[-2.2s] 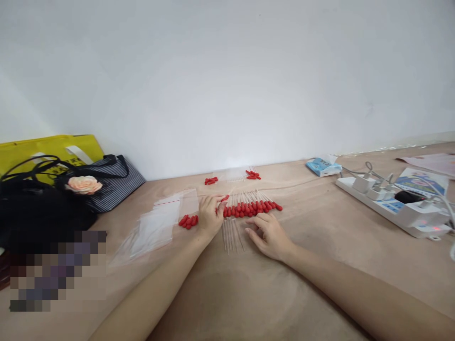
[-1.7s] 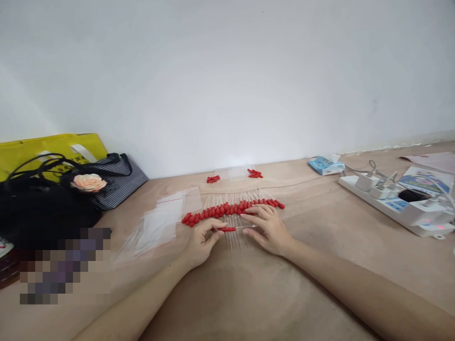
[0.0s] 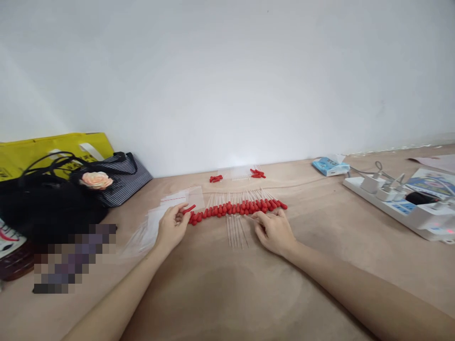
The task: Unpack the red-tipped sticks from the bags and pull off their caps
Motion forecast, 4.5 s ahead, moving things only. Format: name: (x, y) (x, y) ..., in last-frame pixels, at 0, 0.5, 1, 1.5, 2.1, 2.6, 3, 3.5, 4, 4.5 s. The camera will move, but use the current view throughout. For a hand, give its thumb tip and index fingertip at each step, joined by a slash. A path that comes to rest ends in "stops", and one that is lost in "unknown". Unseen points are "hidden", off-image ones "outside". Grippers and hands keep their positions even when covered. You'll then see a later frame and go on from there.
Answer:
clear glass stick: (248, 217) (245, 229) hidden hidden hidden hidden hidden hidden hidden hidden
red rubber cap: hidden hidden hidden hidden hidden (213, 212) (210, 198) (234, 228) (237, 230) (238, 233)
clear glass stick: hidden hidden hidden hidden hidden (217, 198) (220, 194) (247, 226) (247, 230) (248, 232)
left hand: (191, 212)/(191, 205) (197, 211)/(193, 210) (226, 234)/(227, 232) (228, 232)/(230, 230) (222, 212)/(222, 209) (221, 212)/(223, 208) (211, 200)/(214, 198) (228, 231)/(233, 229) (238, 234)/(243, 228) (236, 233)/(241, 234)
right hand: (259, 224)/(252, 221) (252, 226)/(246, 223) (254, 226)/(247, 221) (256, 227)/(248, 225) (258, 225)/(251, 224) (258, 225)/(252, 225) (258, 225)/(252, 226) (248, 233)/(242, 218) (247, 231)/(242, 229) (251, 232)/(245, 233)

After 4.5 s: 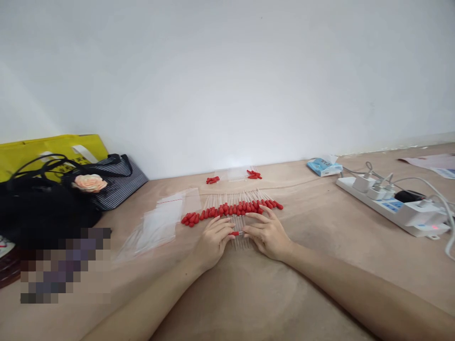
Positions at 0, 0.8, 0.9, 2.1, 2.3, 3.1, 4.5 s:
red rubber cap: (235, 234) (203, 210) (197, 207) hidden hidden hidden hidden
clear glass stick: (245, 233) (247, 214) (247, 215) hidden hidden hidden hidden
red rubber cap: hidden hidden hidden (217, 213) (217, 212) (235, 228) (235, 233)
left hand: (233, 234)/(238, 235) (204, 215)/(208, 208) (197, 212)/(200, 205) (224, 214)/(223, 208) (225, 213)/(223, 210) (230, 233)/(234, 228) (232, 233)/(238, 233)
right hand: (248, 233)/(241, 234) (257, 221)/(249, 213) (259, 223)/(250, 216) (242, 242)/(245, 229) (243, 237)/(246, 229) (248, 228)/(242, 218) (249, 232)/(244, 233)

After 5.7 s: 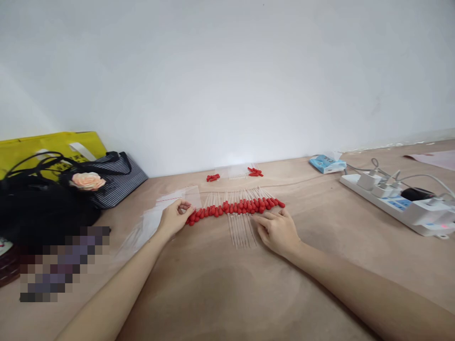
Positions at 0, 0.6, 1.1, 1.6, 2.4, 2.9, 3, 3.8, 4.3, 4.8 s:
red rubber cap: (186, 207) (203, 201) (201, 191) (194, 205) hidden hidden hidden hidden hidden hidden
clear glass stick: (252, 217) (251, 230) hidden hidden hidden hidden hidden hidden hidden hidden
red rubber cap: hidden hidden hidden hidden (224, 201) (230, 228) (231, 230) (238, 229) (238, 231) (195, 202)
clear glass stick: hidden hidden hidden hidden hidden (245, 223) (246, 228) (247, 228) (247, 230) (255, 215)
left hand: (195, 207)/(191, 207) (193, 206)/(192, 207) (203, 192)/(203, 189) (194, 205)/(194, 202) (228, 202)/(221, 208) (227, 231)/(225, 231) (228, 232)/(226, 231) (239, 232)/(242, 228) (235, 231)/(240, 233) (196, 207)/(198, 199)
right hand: (263, 223)/(253, 220) (254, 221)/(250, 222) (257, 215)/(256, 225) (256, 216)/(254, 223) (257, 216)/(256, 224) (252, 228)/(246, 214) (250, 230)/(243, 222) (249, 230)/(243, 228) (252, 229)/(247, 231) (266, 220)/(259, 217)

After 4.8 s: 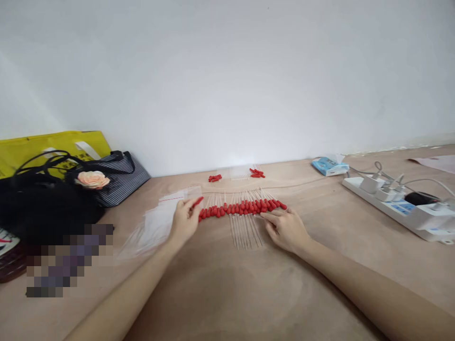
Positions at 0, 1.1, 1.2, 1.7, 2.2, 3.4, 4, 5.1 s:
clear glass stick: (257, 216) (255, 233) (255, 233) hidden hidden hidden hidden hidden
red rubber cap: hidden (212, 214) (211, 214) (225, 217) (243, 228) (239, 232) (184, 205) (193, 213)
clear glass stick: hidden hidden hidden (237, 206) (253, 227) (249, 231) (263, 217) hidden
left hand: (199, 207)/(201, 199) (217, 214)/(220, 208) (217, 213)/(220, 209) (222, 220)/(227, 214) (238, 233)/(246, 228) (229, 230)/(234, 232) (190, 207)/(190, 203) (204, 214)/(200, 209)
right hand: (269, 221)/(261, 218) (256, 231)/(253, 227) (255, 232)/(251, 228) (262, 219)/(257, 210) (254, 230)/(249, 226) (259, 227)/(255, 228) (274, 221)/(268, 220) (259, 234)/(256, 219)

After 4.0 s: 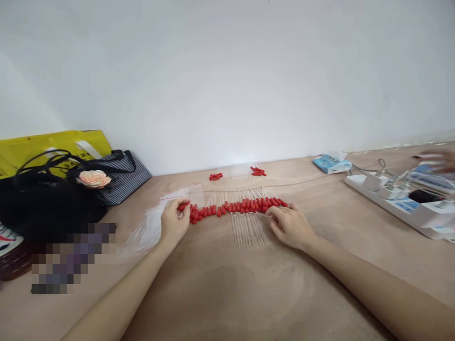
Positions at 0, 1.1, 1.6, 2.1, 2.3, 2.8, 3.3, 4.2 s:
red rubber cap: (185, 204) (193, 212) hidden hidden hidden hidden hidden hidden
red rubber cap: hidden hidden (203, 209) (206, 199) (221, 205) (235, 224) (240, 223) (243, 229)
clear glass stick: hidden hidden hidden (212, 183) (220, 193) (246, 223) (250, 223) (251, 228)
left hand: (191, 206)/(190, 202) (204, 213)/(201, 208) (211, 203)/(203, 205) (211, 189)/(206, 198) (225, 205)/(225, 209) (243, 227)/(241, 224) (242, 227)/(245, 218) (242, 231)/(245, 228)
right hand: (274, 219)/(269, 219) (259, 232)/(256, 217) (271, 209)/(276, 222) (271, 210)/(271, 219) (269, 212)/(266, 199) (254, 229)/(246, 222) (258, 224)/(248, 222) (259, 228)/(250, 230)

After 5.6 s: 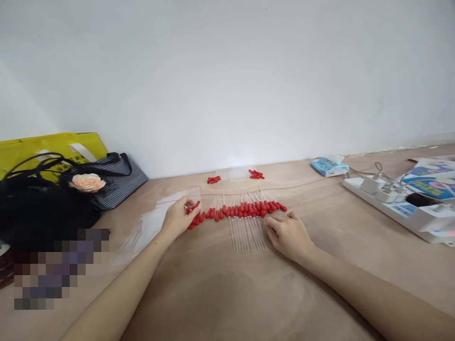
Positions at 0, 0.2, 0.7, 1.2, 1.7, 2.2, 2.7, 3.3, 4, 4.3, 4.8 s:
clear glass stick: (263, 220) (261, 232) hidden hidden hidden hidden hidden hidden hidden hidden hidden
red rubber cap: hidden hidden hidden hidden (231, 228) (238, 230) (240, 233) (241, 236) (220, 228) (203, 207) (184, 202)
clear glass stick: hidden hidden hidden hidden (246, 227) (249, 230) (249, 233) (249, 235) (262, 225) (259, 215) (265, 220)
left hand: (199, 208)/(194, 207) (206, 211)/(200, 212) (208, 207)/(207, 211) unknown
right hand: (272, 225)/(269, 230) (263, 230)/(261, 230) (257, 236)/(259, 224) (267, 218)/(264, 219) (255, 235)/(247, 217) (253, 232)/(244, 226) (251, 236)/(243, 228) (253, 236)/(247, 236) (263, 225)/(256, 223) (271, 222)/(263, 217) (276, 223)/(273, 226)

